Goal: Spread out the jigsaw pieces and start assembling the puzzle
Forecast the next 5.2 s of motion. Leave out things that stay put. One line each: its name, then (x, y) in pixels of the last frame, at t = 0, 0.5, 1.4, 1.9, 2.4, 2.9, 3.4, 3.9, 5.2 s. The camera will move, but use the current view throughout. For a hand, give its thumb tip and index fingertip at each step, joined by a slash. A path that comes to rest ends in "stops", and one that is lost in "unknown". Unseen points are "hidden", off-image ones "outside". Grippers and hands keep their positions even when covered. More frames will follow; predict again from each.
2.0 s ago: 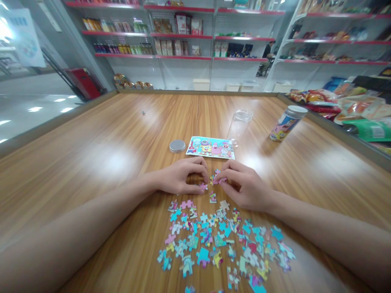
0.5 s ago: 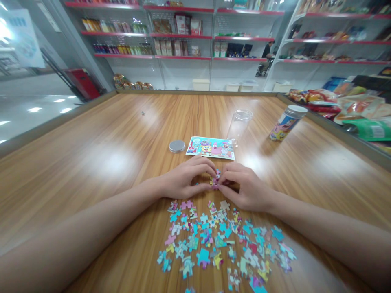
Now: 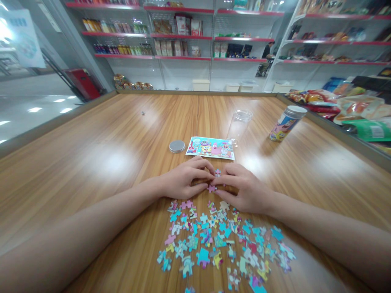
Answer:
pink jigsaw piece: (212, 189) (212, 189) (214, 188) (214, 188) (215, 186) (220, 186) (220, 185) (220, 184) (219, 180)
left hand: (207, 186)/(218, 185) (209, 186)/(216, 186) (208, 183)/(217, 184) (209, 182)/(217, 184) (206, 180)/(215, 182) (203, 179)/(214, 183) (205, 180)/(216, 182) stops
right hand: (218, 190)/(213, 186) (218, 189)/(214, 187) (223, 187)/(216, 185) (218, 189)/(216, 187) (219, 188)/(220, 186) (223, 187)/(223, 184) (225, 190)/(221, 182) (225, 186)/(224, 182) (223, 182)/(222, 182)

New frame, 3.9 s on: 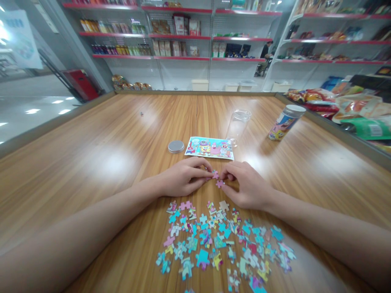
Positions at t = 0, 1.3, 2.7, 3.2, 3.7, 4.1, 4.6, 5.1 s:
pink and blue jigsaw piece: (216, 174) (216, 174) (210, 169) (211, 169) stops
left hand: (206, 181)/(217, 179) (206, 182)/(218, 179) (205, 183)/(219, 180) (206, 184)/(218, 181) (204, 184)/(219, 175) (204, 184)/(218, 167) (195, 173)/(202, 180) (192, 177)/(194, 186)
right hand: (224, 186)/(223, 182) (222, 183)/(221, 182) (228, 181)/(221, 187) (229, 189)/(220, 191) (234, 179)/(220, 179) (236, 178)/(222, 170) (226, 181)/(216, 181) (224, 192)/(214, 188)

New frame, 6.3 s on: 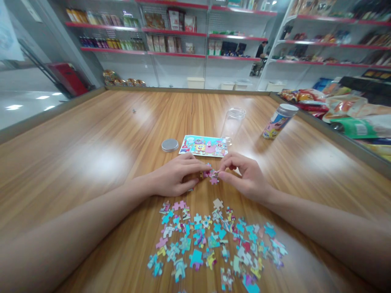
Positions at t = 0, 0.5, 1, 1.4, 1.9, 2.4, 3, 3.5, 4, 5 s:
green and pink jigsaw edge piece: (216, 173) (215, 179) (214, 183) (212, 184) (212, 181) (212, 181) (212, 179) (212, 179) (212, 178) (213, 172)
left hand: (196, 180)/(214, 170) (196, 180)/(211, 179) (198, 179)/(213, 179) (197, 179)/(212, 179) (198, 179)/(212, 178) (197, 179)/(212, 177) (197, 179)/(212, 171) (197, 179)/(211, 169) (198, 178)/(213, 171) (198, 178)/(210, 176)
right hand: (220, 173)/(222, 176) (220, 177)/(216, 176) (217, 185)/(213, 181) (213, 184)/(213, 182) (213, 181)/(213, 178) (215, 183)/(211, 179) (213, 182)/(212, 176) (213, 182)/(211, 178) (213, 181)/(212, 179) (219, 177)/(216, 172)

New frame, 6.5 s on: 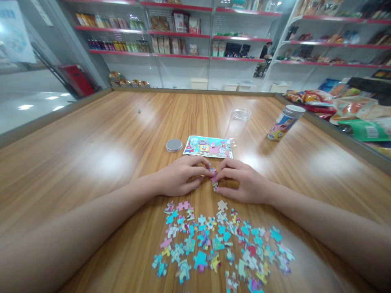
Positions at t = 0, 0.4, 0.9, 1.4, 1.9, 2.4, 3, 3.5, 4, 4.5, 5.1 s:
pink jigsaw piece: (214, 179) (215, 180) (215, 179) (214, 178) (218, 179) (217, 180) (217, 181) (217, 182) (217, 181) (217, 180) (221, 183)
green and pink jigsaw edge piece: (216, 186) (216, 187) (216, 187) (215, 186) (218, 187) (218, 187) (217, 188) (218, 189) (218, 189) (217, 190) (221, 194)
pink and blue jigsaw piece: (213, 170) (214, 170) (213, 169) (213, 168) (212, 164) (212, 164) (212, 163) (212, 163) (212, 163) (215, 165) (223, 171)
left hand: (202, 180)/(215, 178) (202, 180)/(214, 178) (202, 180)/(214, 178) (202, 177)/(216, 175) (195, 171)/(208, 175) (195, 172)/(208, 175) (196, 174)/(209, 177) (207, 176)/(207, 172) (207, 176)/(209, 172) (206, 177)/(208, 174) (206, 184)/(216, 179)
right hand: (219, 191)/(215, 183) (220, 191)/(218, 185) (219, 190)/(215, 185) (226, 183)/(217, 180) (220, 183)/(214, 179) (221, 180)/(214, 178) (221, 181)/(216, 183) (221, 182)/(215, 186) (220, 183)/(215, 186) (222, 173)/(215, 170) (227, 168)/(227, 169)

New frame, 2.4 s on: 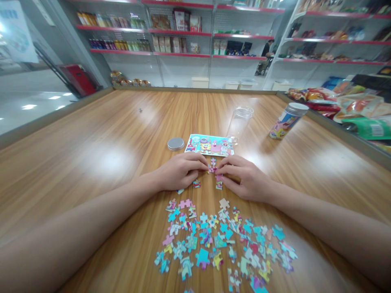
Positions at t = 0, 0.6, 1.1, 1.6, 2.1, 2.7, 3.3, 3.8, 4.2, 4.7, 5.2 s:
green and pink jigsaw edge piece: (219, 186) (219, 187) (220, 187) (219, 188) (219, 188) (223, 193) (224, 193) (224, 193) (224, 193) (225, 191) (225, 188)
pink and yellow jigsaw piece: (211, 170) (210, 170) (208, 171) (209, 172) (210, 172) (216, 175) stops
pink and blue jigsaw piece: (214, 162) (214, 161) (214, 161) (213, 161) (216, 163) (224, 169) (223, 170) (223, 170) (220, 168) (220, 165) (217, 166)
left hand: (197, 171)/(210, 174) (197, 173)/(210, 175) (208, 174)/(209, 170) (208, 174)/(211, 170) (207, 175)/(210, 172) (207, 182)/(218, 177) stops
right hand: (222, 178)/(215, 176) (223, 180)/(217, 182) (222, 181)/(217, 184) (222, 181)/(217, 185) (224, 171)/(217, 168) (228, 167)/(228, 167) (229, 166)/(226, 169) (229, 167)/(221, 165) (223, 167)/(219, 166) (229, 164)/(219, 162) (230, 173)/(215, 169)

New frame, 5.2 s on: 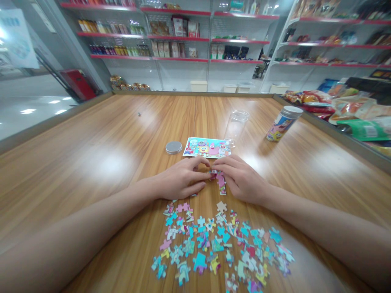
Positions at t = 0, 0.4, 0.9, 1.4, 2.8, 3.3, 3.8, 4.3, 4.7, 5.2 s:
pink jigsaw piece: (221, 181) (220, 179) (216, 178) (213, 175) (215, 175) (215, 175) (215, 175) (215, 177) (216, 180) (216, 180)
green and pink jigsaw edge piece: (222, 191) (222, 190) (217, 188) (217, 183) (217, 183) (217, 183) (217, 182) (217, 184) stops
pink and blue jigsaw piece: (214, 169) (213, 167) (211, 167) (207, 166) (207, 165) (208, 165) stops
left hand: (204, 186)/(215, 178) (203, 184)/(215, 180) (204, 179)/(211, 178) (203, 175)/(208, 174) (203, 177)/(211, 175) (203, 179)/(212, 176) (203, 179)/(212, 177) (203, 180)/(212, 178) (203, 180)/(213, 179) (204, 182)/(215, 181)
right hand: (228, 176)/(212, 172) (227, 174)/(215, 173) (228, 176)/(218, 179) (219, 185)/(217, 182) (218, 187)/(213, 172) (217, 187)/(213, 174) (217, 186)/(220, 183) (216, 188)/(218, 178) stops

